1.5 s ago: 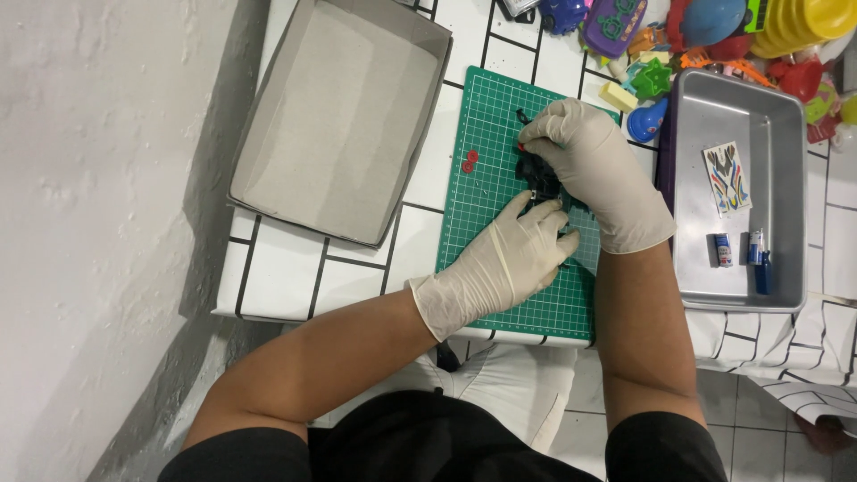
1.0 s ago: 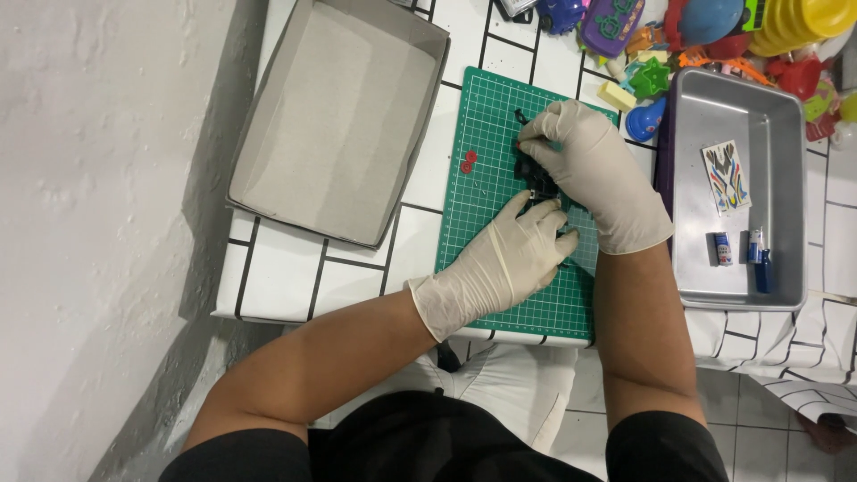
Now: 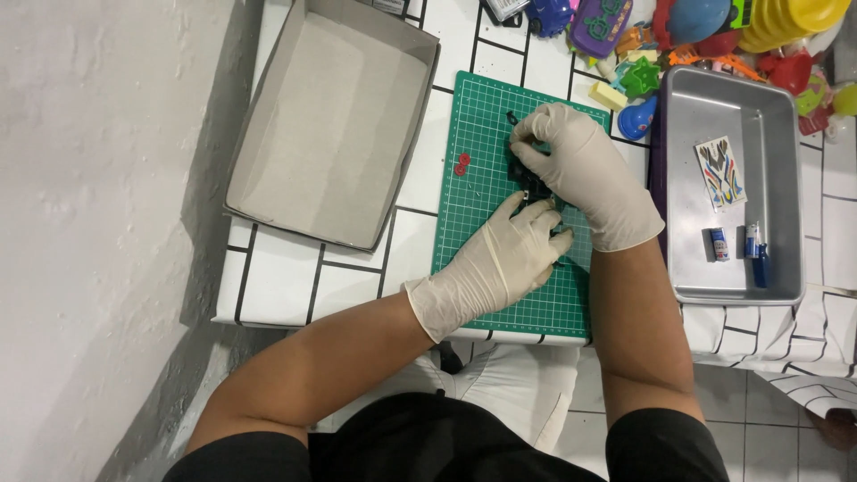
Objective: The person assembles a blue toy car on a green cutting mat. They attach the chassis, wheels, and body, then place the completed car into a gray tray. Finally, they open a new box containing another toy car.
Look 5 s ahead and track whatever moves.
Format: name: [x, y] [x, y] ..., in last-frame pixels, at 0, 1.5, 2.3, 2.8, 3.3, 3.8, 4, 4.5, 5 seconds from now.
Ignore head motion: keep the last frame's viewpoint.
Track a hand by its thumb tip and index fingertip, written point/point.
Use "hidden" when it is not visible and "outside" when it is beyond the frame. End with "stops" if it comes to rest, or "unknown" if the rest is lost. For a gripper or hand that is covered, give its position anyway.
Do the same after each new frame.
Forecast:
black toy car chassis: [534, 185] [532, 181] [532, 182] [532, 181] [538, 139] [537, 136] [526, 187] [531, 176] [530, 176]
small red roller: [465, 161] [565, 265] [556, 268] [557, 258] [557, 258] [557, 258] [557, 258] [559, 249] [557, 250]
left hand: [559, 259]/[573, 234] [534, 257]/[541, 227] [524, 256]/[538, 229] [526, 257]/[547, 218] [533, 245]/[534, 222] [532, 239]/[535, 220] [535, 244]/[539, 226] [556, 247]/[552, 231] [557, 244]/[551, 229]
right hand: [516, 150]/[513, 141] [555, 275]/[565, 253] [549, 273]/[551, 255] [566, 283]/[576, 266] [480, 191]/[466, 186] [473, 187]/[463, 183] [505, 180]/[503, 172] [559, 250]/[562, 244] [556, 250]/[559, 242]

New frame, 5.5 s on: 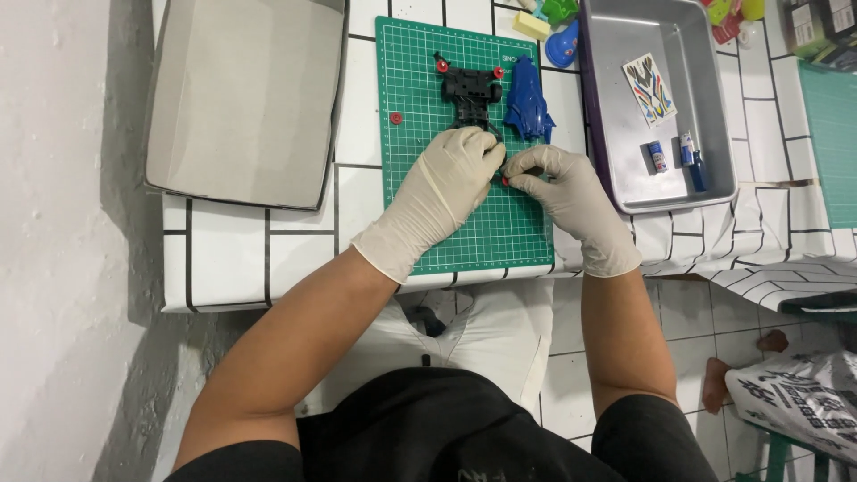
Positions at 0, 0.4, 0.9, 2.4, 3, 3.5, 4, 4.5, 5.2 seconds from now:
black toy car chassis: [470, 114] [470, 112] [471, 113] [469, 112] [475, 122] [481, 127] [483, 126] [476, 123] [475, 118]
small red roller: [395, 119] [395, 119] [395, 119] [395, 119] hidden hidden hidden [452, 182] [448, 180]
left hand: [508, 176]/[499, 163] [508, 174]/[499, 161] [509, 173]/[499, 160] [512, 172]/[498, 160] [446, 128]/[460, 100] [426, 136]/[428, 133] [480, 195]/[488, 172] [455, 146]/[458, 132] [457, 145]/[453, 143]
right hand: [504, 181]/[506, 171] [508, 183]/[506, 173] [507, 185]/[505, 173] [509, 182]/[508, 176] [486, 178]/[491, 149] [485, 179]/[497, 145] [473, 194]/[478, 176] [458, 190]/[456, 176] [446, 189]/[455, 175]

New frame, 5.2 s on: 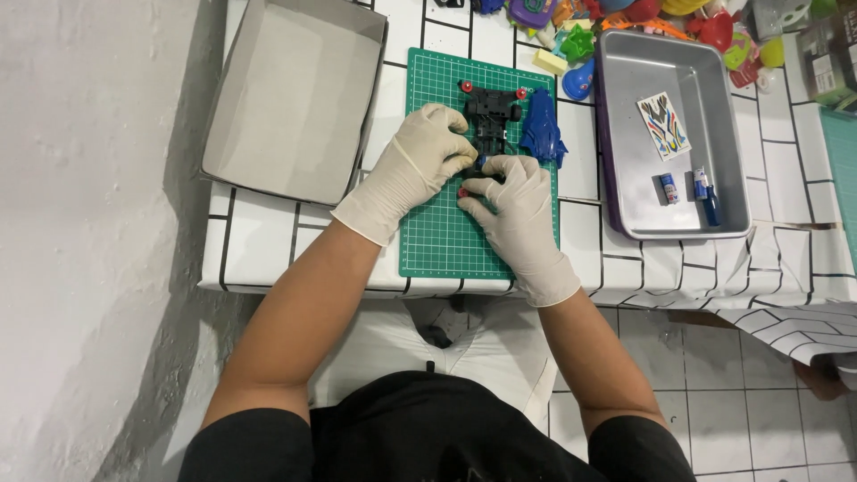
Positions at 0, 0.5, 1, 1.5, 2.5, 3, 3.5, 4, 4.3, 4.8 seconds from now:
left hand: [473, 163]/[469, 161] [439, 138]/[441, 135] [442, 156]/[435, 153] [466, 158]/[461, 155] [474, 165]/[487, 155] [465, 166]/[486, 156] stops
right hand: [458, 200]/[468, 188] [487, 192]/[487, 168] [487, 193]/[488, 169] [484, 186]/[486, 168] [469, 192]/[472, 189] [463, 191]/[467, 188] [465, 196]/[469, 190] [463, 196]/[475, 190] [461, 192]/[473, 191] [549, 174]/[555, 129]

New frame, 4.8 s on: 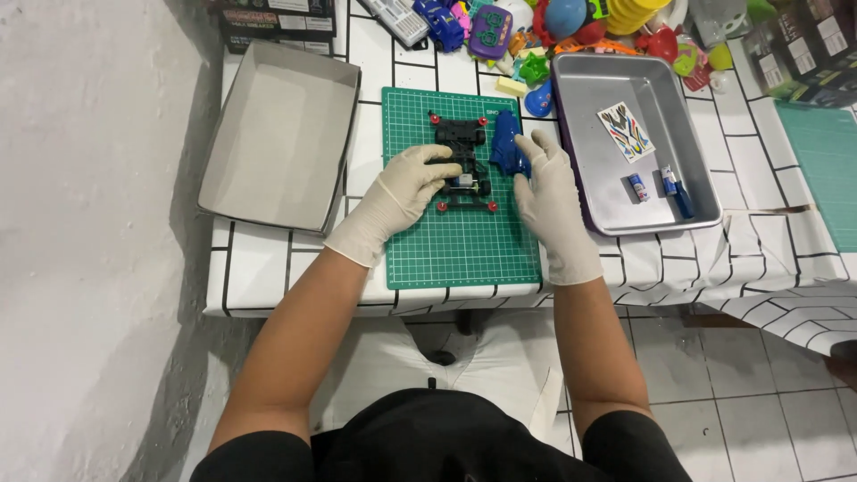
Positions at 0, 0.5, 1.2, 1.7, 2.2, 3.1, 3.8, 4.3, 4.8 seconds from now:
black toy car chassis: [462, 162] [466, 169] [464, 166] [463, 166] [463, 162] [472, 158] [456, 156] [422, 100] [417, 61]
blue toy car body: [508, 145] [516, 155] [496, 156] [467, 166] [464, 163] [471, 161] [455, 157] [423, 104] [418, 67]
small red roller: [435, 120] [435, 120] [435, 120] [435, 120] [435, 120] [435, 120] [435, 120] [374, 66] [361, 41]
small red roller: [491, 206] [491, 206] [491, 206] hidden hidden hidden hidden [467, 137] [469, 82]
small red roller: [442, 206] [442, 206] [442, 206] [442, 206] [442, 206] [442, 206] [442, 206] [415, 157] [418, 116]
left hand: [443, 181]/[461, 171] [452, 191]/[463, 179] [457, 192]/[462, 176] [451, 199]/[450, 163] [454, 195]/[459, 150] [450, 161]/[434, 144] [467, 155]/[467, 143] [432, 71]/[427, 71] [410, 31]/[413, 31]
right hand: [518, 180]/[518, 139] [510, 188]/[513, 143] [504, 179]/[510, 155] [477, 198]/[476, 175] [470, 200]/[466, 174] [466, 199]/[477, 170] [447, 201]/[462, 171] [453, 137]/[447, 113] [443, 128]/[447, 119]

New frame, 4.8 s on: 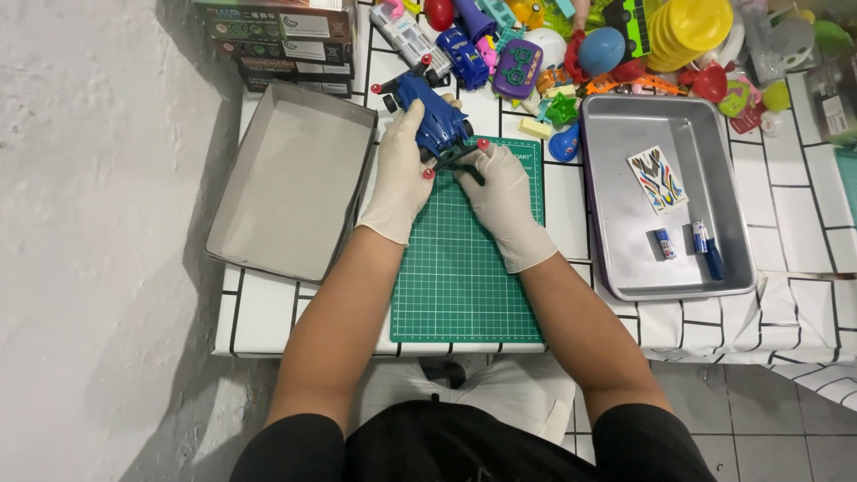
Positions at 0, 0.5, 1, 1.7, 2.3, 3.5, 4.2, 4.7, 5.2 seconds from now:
black toy car chassis: [431, 115] [442, 122] [433, 119] [434, 124] [440, 140] [442, 147] [466, 155] [478, 225] [488, 232]
blue toy car body: [434, 116] [445, 122] [434, 119] [435, 124] [441, 138] [446, 144] [469, 155] [479, 224] [487, 229]
gray cardboard tray: [295, 181] [295, 181] [295, 181] [295, 181] [295, 181] [295, 181] [295, 181] [295, 181] [311, 191]
small red roller: [376, 88] [391, 92] [380, 91] [384, 99] [395, 113] [399, 120] [427, 106] [450, 186] [470, 189]
small red roller: [483, 143] [491, 154] [483, 150] [483, 153] hidden hidden [501, 208] [515, 283] [371, 248]
small red roller: [428, 174] [436, 179] [430, 178] [430, 179] [429, 188] [439, 192] [446, 211] [456, 278] [459, 275]
left hand: [425, 89]/[430, 82] [439, 94]/[437, 90] [417, 105]/[431, 101] [420, 109]/[435, 107] [438, 115]/[442, 123] [439, 121]/[450, 131] [474, 134]/[467, 127] [471, 240]/[440, 220] [367, 260]/[359, 248]
right hand: [458, 174]/[462, 166] [454, 167]/[467, 163] [464, 160]/[468, 153] [460, 165]/[465, 165] [453, 168]/[460, 170] [463, 164]/[455, 179] [466, 219]/[509, 154] [472, 279]/[506, 219] [479, 284]/[520, 224]

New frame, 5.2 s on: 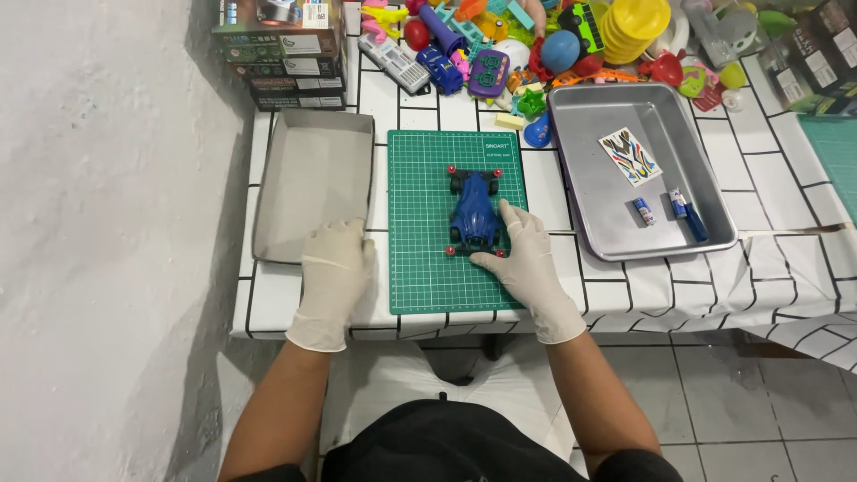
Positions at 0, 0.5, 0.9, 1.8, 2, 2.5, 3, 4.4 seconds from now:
black toy car chassis: [475, 213] [475, 213] [460, 203] [351, 184] stops
blue toy car body: [474, 210] [474, 210] [460, 201] [351, 183] stops
gray cardboard tray: [315, 185] [339, 197] [339, 197] [339, 197] [339, 197] [339, 197] [339, 197] [390, 172]
colorful sticker sheet: [629, 157] [629, 157] [629, 157] [629, 157] [629, 157] [625, 154] [569, 149] [413, 212]
small red roller: [453, 170] [453, 170] [436, 159] [328, 146] stops
left hand: [367, 244]/[360, 235] [451, 256]/[416, 191] [446, 251]/[436, 200] [333, 225]/[310, 166] [339, 229]/[315, 162] [335, 239]/[315, 171] [341, 237]/[328, 181] [354, 183]/[343, 149]
right hand: [472, 261]/[505, 204] [474, 265]/[504, 208] [458, 256]/[484, 207] [406, 188]/[413, 151] [586, 160]/[597, 124] [618, 174]/[653, 155] [578, 144]/[580, 134] [442, 211]/[441, 175]

